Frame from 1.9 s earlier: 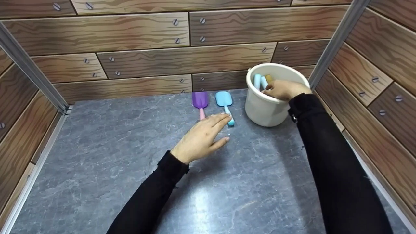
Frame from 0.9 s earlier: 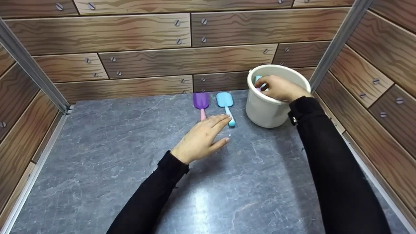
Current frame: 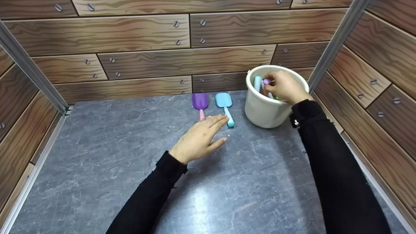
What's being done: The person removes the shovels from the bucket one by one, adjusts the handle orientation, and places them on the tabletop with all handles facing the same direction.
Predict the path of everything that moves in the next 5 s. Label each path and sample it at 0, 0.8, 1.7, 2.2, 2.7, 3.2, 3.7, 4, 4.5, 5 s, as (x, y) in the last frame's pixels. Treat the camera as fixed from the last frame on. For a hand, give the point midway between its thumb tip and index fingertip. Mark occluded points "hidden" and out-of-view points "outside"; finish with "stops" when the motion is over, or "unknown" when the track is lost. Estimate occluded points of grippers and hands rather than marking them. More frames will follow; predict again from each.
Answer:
purple toy shovel with pink handle: (266, 84) (265, 83) (268, 73) (266, 67) (257, 64) (246, 72) (236, 81) (230, 88) (223, 96) (217, 106)
left hand: (233, 131) (232, 130) (232, 129) (231, 129) (229, 127) (227, 125) (224, 122) (221, 119) (219, 116) (218, 117)
right hand: (268, 88) (271, 78) (275, 66) (273, 61) (267, 62) (254, 73) (247, 83) (242, 91) (237, 102) (233, 110)

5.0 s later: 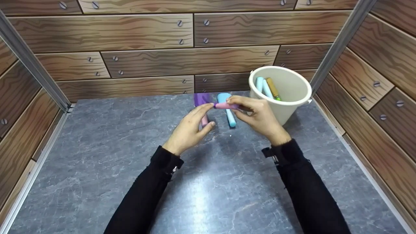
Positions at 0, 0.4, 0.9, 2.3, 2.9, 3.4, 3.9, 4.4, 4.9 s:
purple toy shovel with pink handle: (220, 106) (217, 111) (212, 121) (194, 108) (187, 105) stops
left hand: (220, 117) (221, 119) (219, 126) (199, 113) (191, 110) (191, 110) (190, 110) (188, 108) (195, 121)
right hand: (236, 110) (233, 117) (229, 124) (224, 125) (220, 131) stops

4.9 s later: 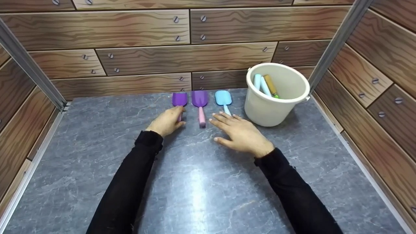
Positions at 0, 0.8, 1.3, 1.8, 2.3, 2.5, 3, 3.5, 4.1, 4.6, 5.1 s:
left hand: (192, 119) (195, 115) (200, 114) (208, 117) (216, 122) (220, 124) (223, 127) stops

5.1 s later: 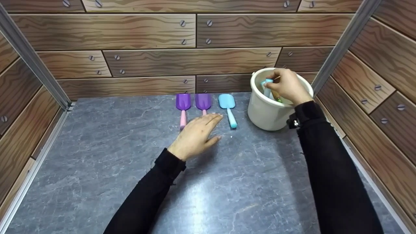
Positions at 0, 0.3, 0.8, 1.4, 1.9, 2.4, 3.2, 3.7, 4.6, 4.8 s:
light blue pointed toy shovel: (267, 90) (268, 89) (270, 83) (272, 73) (270, 62) (257, 71) (236, 92) (226, 103) (216, 116) (217, 116)
left hand: (227, 129) (227, 129) (226, 129) (226, 129) (225, 128) (224, 127) (222, 121) (220, 115) (223, 121) (223, 122)
right hand: (269, 87) (272, 82) (278, 73) (285, 58) (285, 52) (272, 65) (250, 87) (239, 99) (225, 116) (224, 116)

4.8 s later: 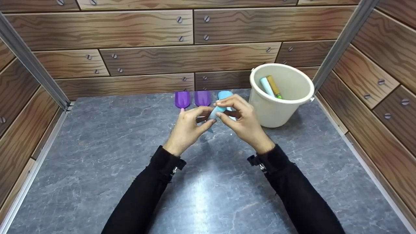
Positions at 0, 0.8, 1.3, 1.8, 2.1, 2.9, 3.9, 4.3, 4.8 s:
light blue pointed toy shovel: (214, 114) (190, 104) (177, 97) (164, 95) (159, 97) (165, 102) (164, 105) (160, 108) (160, 108)
left hand: (221, 119) (198, 107) (183, 100) (170, 98) (166, 99) (168, 108) (176, 118) (180, 112) (192, 109)
right hand: (223, 114) (219, 120) (218, 132) (216, 138) (216, 139) (218, 142) (219, 142) (224, 131) (239, 107)

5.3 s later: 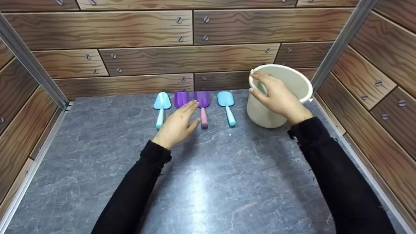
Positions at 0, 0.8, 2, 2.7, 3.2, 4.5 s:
green toy shovel with wooden handle: (272, 85) (270, 81) (268, 85) (265, 91) (264, 92) (275, 87)
left hand: (206, 114) (222, 125) (234, 138) (233, 138) stops
right hand: (255, 86) (269, 83) (267, 91) (266, 98) (269, 103) (275, 87)

